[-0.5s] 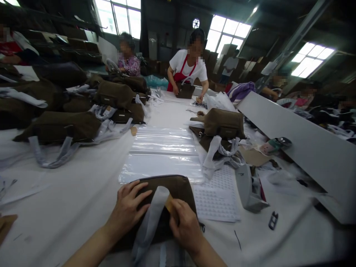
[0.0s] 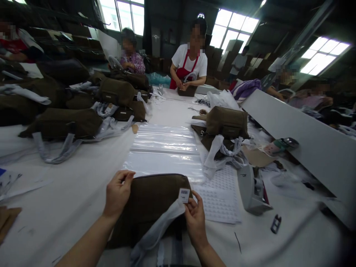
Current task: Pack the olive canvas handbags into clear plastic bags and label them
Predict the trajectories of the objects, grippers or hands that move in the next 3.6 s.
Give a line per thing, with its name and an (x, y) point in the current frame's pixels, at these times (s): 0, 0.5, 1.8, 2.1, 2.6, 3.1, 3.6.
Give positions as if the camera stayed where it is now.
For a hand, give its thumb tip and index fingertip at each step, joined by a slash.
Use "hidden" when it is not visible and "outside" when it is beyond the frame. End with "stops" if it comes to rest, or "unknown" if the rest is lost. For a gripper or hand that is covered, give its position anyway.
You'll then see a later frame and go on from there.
olive canvas handbag: (154, 208) (150, 209) (154, 204) (156, 204) (156, 205) (154, 210) (155, 193)
left hand: (136, 176)/(137, 177) (123, 202)/(124, 200) (161, 218)/(162, 221) (160, 207)/(160, 212) (115, 215)/(110, 206) (67, 215)/(72, 215) (139, 164)/(139, 163)
right hand: (185, 204)/(191, 192) (177, 201)/(176, 189) (171, 197)/(168, 182) (178, 195)/(177, 181) (182, 197)/(184, 184) (185, 195)/(187, 182) (179, 164)/(178, 163)

